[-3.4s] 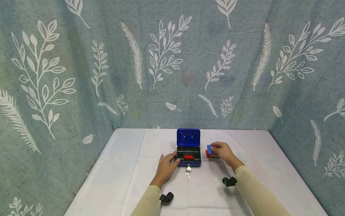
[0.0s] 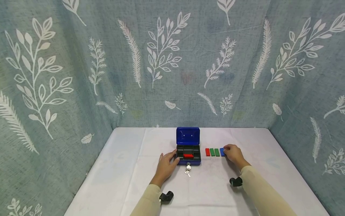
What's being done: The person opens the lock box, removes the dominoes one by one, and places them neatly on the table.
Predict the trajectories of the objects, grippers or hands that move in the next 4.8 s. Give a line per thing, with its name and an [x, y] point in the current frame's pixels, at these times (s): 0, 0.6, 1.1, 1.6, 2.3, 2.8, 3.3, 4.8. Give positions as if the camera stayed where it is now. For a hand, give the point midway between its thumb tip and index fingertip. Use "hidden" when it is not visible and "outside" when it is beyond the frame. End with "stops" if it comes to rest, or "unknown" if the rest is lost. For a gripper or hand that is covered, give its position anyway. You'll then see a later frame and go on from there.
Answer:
right hand: [218, 150] [217, 150] [217, 151] [217, 151] [218, 151] [215, 147] [211, 145] [193, 151]

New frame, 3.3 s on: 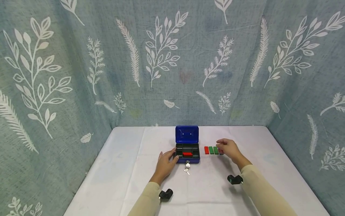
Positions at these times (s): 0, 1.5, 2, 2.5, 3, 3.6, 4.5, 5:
right hand: [210, 143] [192, 149] [186, 150] [183, 150] [181, 151] stops

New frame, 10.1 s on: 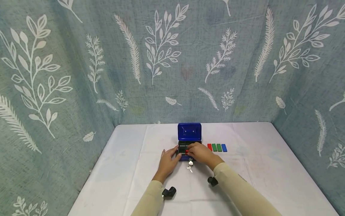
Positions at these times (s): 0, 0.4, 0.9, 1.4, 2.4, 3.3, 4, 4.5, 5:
red domino: [188, 152] [188, 152] [188, 152] [188, 152] [191, 153] [193, 149] [196, 140] [199, 141] [200, 142]
right hand: [181, 153] [182, 154] [182, 153] [181, 152] [183, 148] [184, 147] [189, 137] [191, 137] [193, 138]

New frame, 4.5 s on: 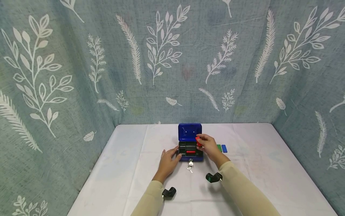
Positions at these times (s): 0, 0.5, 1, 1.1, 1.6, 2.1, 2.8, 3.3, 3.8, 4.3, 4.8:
red domino: [199, 142] [200, 143] [206, 143] [207, 144] [214, 143] [221, 144] [227, 146] [229, 147] stops
right hand: [191, 137] [193, 138] [199, 140] [200, 140] [207, 140] [213, 141] [219, 142] [222, 143] [223, 144] stops

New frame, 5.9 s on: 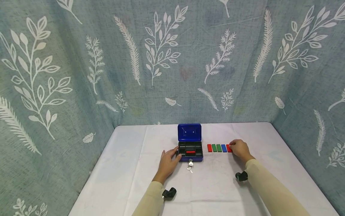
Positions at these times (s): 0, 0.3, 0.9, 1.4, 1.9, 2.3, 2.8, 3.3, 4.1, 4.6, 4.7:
right hand: [223, 146] [223, 145] [225, 145] [225, 144] [218, 141] [211, 141] [204, 143] [195, 145] [186, 148] [183, 150] [183, 150]

